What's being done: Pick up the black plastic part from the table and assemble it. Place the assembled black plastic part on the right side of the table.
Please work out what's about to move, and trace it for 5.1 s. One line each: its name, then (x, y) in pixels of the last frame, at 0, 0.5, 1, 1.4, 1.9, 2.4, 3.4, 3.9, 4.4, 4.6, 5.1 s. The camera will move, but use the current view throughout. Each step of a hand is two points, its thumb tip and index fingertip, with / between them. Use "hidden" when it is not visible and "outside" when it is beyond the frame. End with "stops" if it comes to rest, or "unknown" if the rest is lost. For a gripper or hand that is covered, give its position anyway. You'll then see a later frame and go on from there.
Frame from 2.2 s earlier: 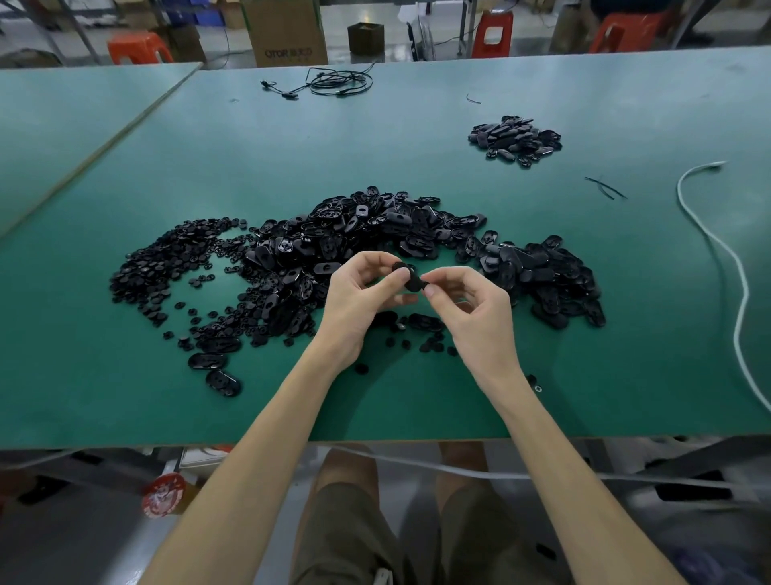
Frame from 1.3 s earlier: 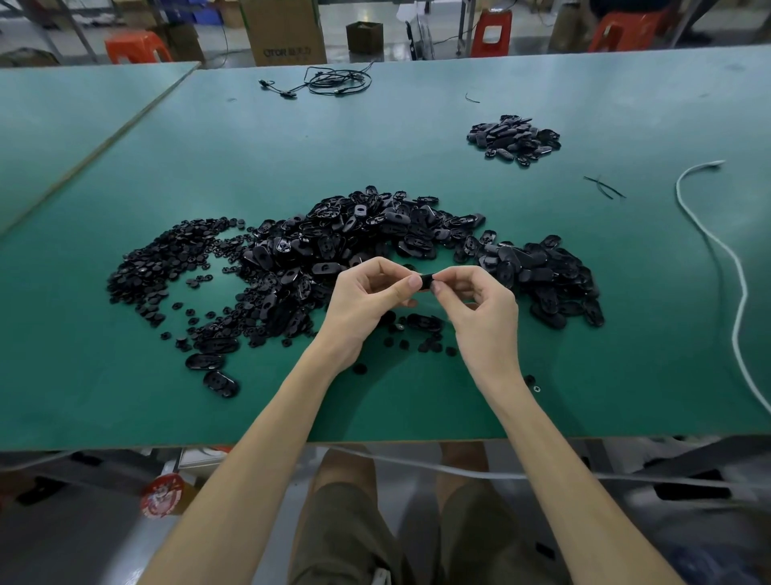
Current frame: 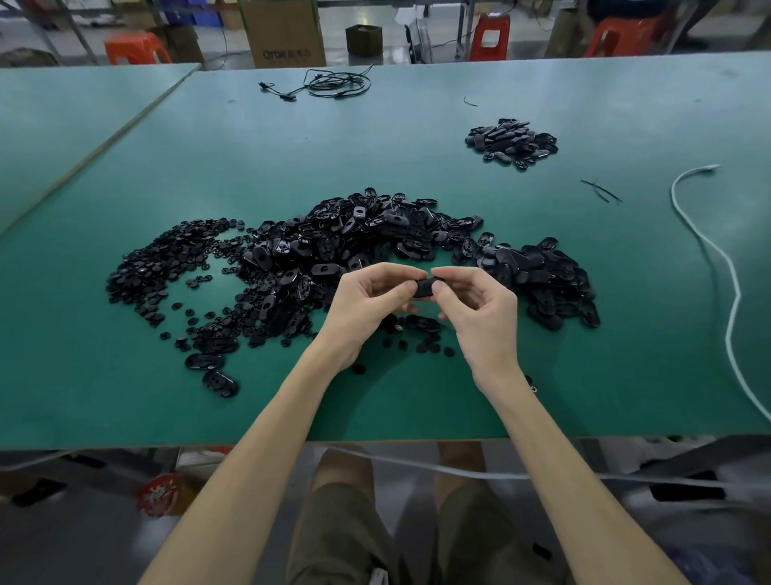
black oval plastic shell: (424, 287) (423, 286) (422, 287) (414, 293) (421, 288) (421, 289) (506, 261) stops
black oval plastic shell: (379, 318) (379, 318) (379, 318) (379, 318) (379, 318) (379, 318) (379, 318) (379, 318) (385, 312) (393, 312) (398, 313)
left hand: (414, 287)/(421, 277) (417, 292)/(419, 280) (417, 293)/(418, 284) (407, 302)/(414, 292) (413, 296)/(417, 281) (410, 283)/(414, 273) (348, 266)/(350, 240) (359, 266)/(358, 239) (351, 262)/(349, 236) (359, 264)/(359, 239) (381, 278)/(381, 238)
right hand: (437, 285)/(434, 273) (439, 284)/(429, 272) (431, 285)/(431, 277) (422, 293)/(421, 287) (432, 286)/(431, 275) (439, 287)/(428, 276) (390, 319)/(399, 303) (397, 320)/(400, 322) (396, 316)/(399, 321) (400, 313)/(404, 318) (410, 305)/(412, 294)

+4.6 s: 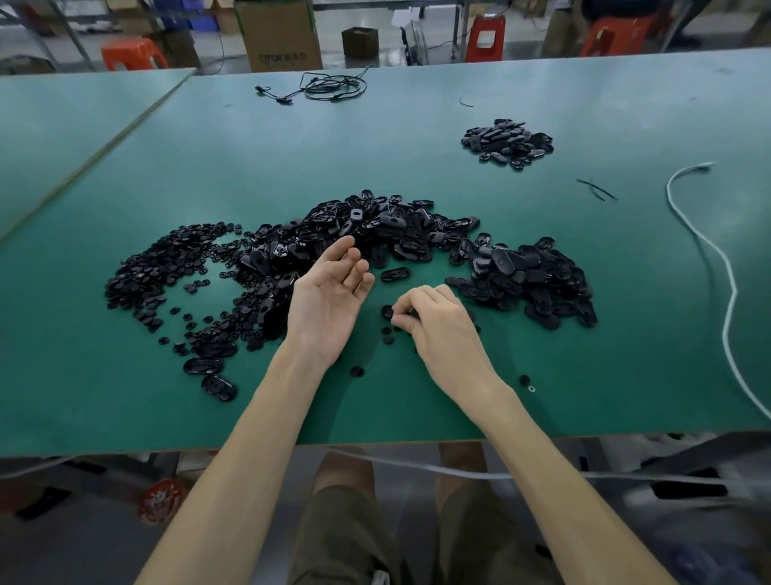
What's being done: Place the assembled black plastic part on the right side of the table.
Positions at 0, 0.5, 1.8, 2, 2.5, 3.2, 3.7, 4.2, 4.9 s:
black oval plastic shell: (390, 314) (396, 314) (396, 303) (411, 290) (409, 281) (413, 279) (415, 281) (423, 289) (421, 290)
left hand: (356, 267)/(356, 242) (379, 280)/(378, 240) (396, 291)/(402, 263) (397, 292)/(409, 269) (405, 288)/(413, 277) (397, 284)/(410, 273) (402, 290)/(412, 281) (417, 300)/(421, 288) (418, 300)/(421, 287)
right hand: (397, 314)/(402, 319) (408, 306)/(410, 296) (415, 300)/(414, 304) (428, 288)/(421, 290) (437, 279)/(432, 282) (440, 287)/(437, 274) (432, 289)/(439, 274) (432, 291)/(435, 284) (431, 291)/(430, 287)

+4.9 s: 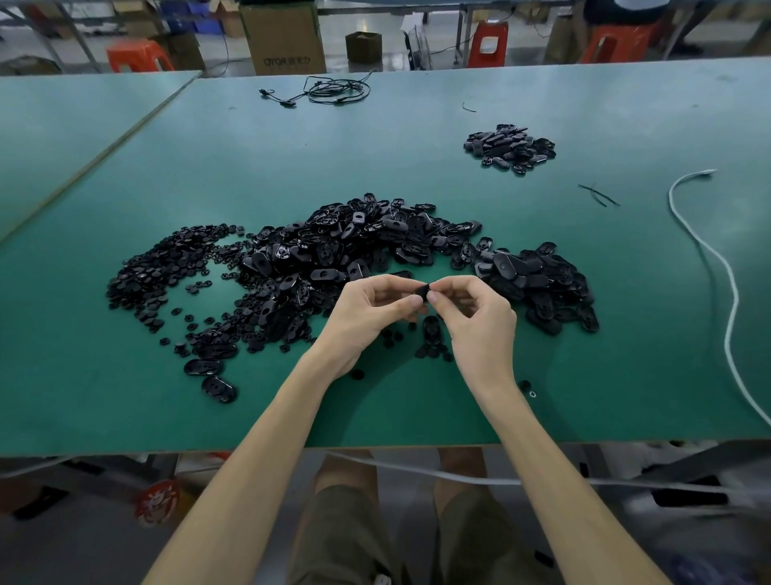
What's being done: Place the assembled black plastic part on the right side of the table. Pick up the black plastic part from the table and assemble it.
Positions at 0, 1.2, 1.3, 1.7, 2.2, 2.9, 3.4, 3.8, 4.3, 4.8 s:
black oval plastic shell: (423, 293) (421, 292) (422, 292) (420, 294) (419, 297) (415, 299) (454, 316) (454, 316) hidden hidden
black oval plastic shell: hidden hidden hidden hidden hidden hidden (397, 277) (403, 276) (383, 260) (398, 263)
left hand: (419, 303)/(423, 290) (411, 297)/(416, 288) (412, 297)/(417, 287) (415, 299)/(418, 290) (415, 301)/(417, 292) (416, 302)/(416, 291) (367, 284)/(386, 260) (381, 298)/(402, 274) (365, 275)/(382, 263) (390, 274)/(395, 256)
right hand: (433, 294)/(432, 291) (436, 290)/(429, 283) (437, 289)/(430, 282) (431, 290)/(425, 283) (428, 294)/(423, 286) (428, 296)/(422, 287) (479, 279)/(481, 258) (487, 284)/(519, 251) (378, 340)/(388, 325) (390, 330)/(395, 332)

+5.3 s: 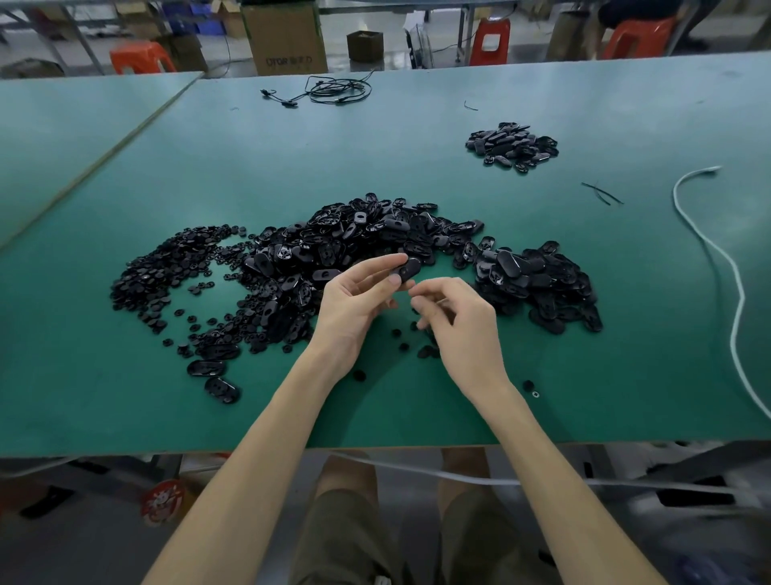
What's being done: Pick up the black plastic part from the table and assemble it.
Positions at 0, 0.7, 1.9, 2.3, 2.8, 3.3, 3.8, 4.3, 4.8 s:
black oval plastic shell: (407, 270) (413, 283) (418, 288) (424, 291) (423, 290) (419, 291) (424, 293) (423, 295) (413, 300)
small round black button: (411, 297) (435, 290) (426, 292) hidden hidden hidden hidden hidden hidden
left hand: (399, 280)/(403, 261) (408, 291)/(413, 270) (412, 288)/(410, 288) (419, 299)/(414, 293) (414, 296)/(418, 285) (412, 291)/(420, 279) (412, 295)/(419, 287) (419, 298)/(420, 292) (408, 305)/(413, 298)
right hand: (420, 301)/(412, 298) (438, 294)/(435, 276) (428, 297)/(442, 276) (428, 297)/(442, 279) (423, 296)/(435, 282) (430, 295)/(427, 284) (437, 286)/(440, 279) (430, 289)/(431, 283) (422, 299)/(422, 291)

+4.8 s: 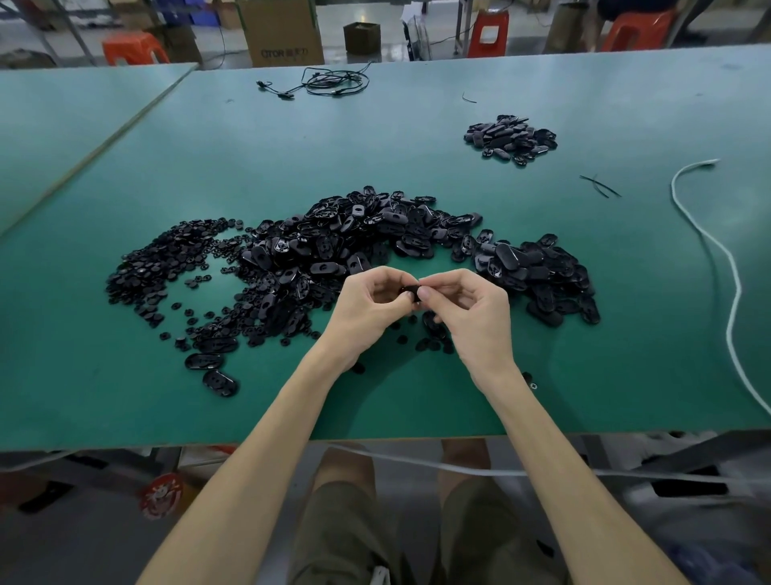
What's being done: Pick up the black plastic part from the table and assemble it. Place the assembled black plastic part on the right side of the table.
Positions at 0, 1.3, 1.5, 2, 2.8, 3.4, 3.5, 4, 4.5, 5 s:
black oval plastic shell: hidden hidden hidden hidden (376, 285) (375, 284) (375, 284) (366, 270) (399, 266) (414, 277)
small round black button: (395, 326) (395, 326) (395, 326) (395, 326) (395, 324) (399, 312) (399, 311) (405, 301) (408, 292) (427, 282)
left hand: (406, 299)/(412, 292) (395, 281)/(409, 268) (382, 279)/(395, 259) (355, 284)/(369, 244) (390, 284)/(394, 272) (385, 287)/(386, 278) (385, 287)/(383, 280) (362, 273)/(368, 257) (390, 273)/(394, 261) (401, 278)/(409, 269)
right hand: (421, 292)/(421, 285) (491, 275)/(502, 257) (491, 279)/(515, 249) (416, 305)/(423, 288) (394, 318)/(404, 311) (400, 313)/(403, 312) (401, 312)/(404, 312) (406, 305)/(406, 305) (410, 296)/(408, 290) (428, 285)/(433, 266)

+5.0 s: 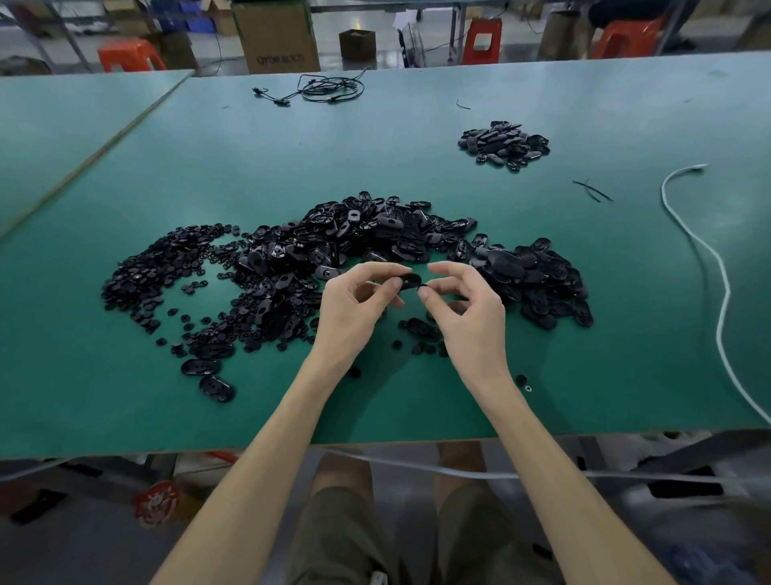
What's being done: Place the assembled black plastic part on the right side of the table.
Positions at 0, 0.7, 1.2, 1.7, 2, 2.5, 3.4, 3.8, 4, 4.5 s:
left hand: (396, 283)/(404, 273) (402, 293)/(403, 271) (410, 301)/(408, 280) (415, 305)/(413, 284) (417, 308)/(413, 288) (416, 306)/(411, 287) (408, 299)/(409, 285) (407, 301)/(409, 290) (405, 303)/(406, 294) (407, 298)/(410, 286)
right hand: (423, 289)/(427, 271) (425, 289)/(424, 281) (426, 291)/(428, 285) (426, 291)/(429, 289) (425, 292)/(427, 292) (422, 294)/(422, 294) (424, 295)/(416, 283) (422, 298)/(416, 287) (417, 301)/(412, 293) (424, 295)/(421, 283)

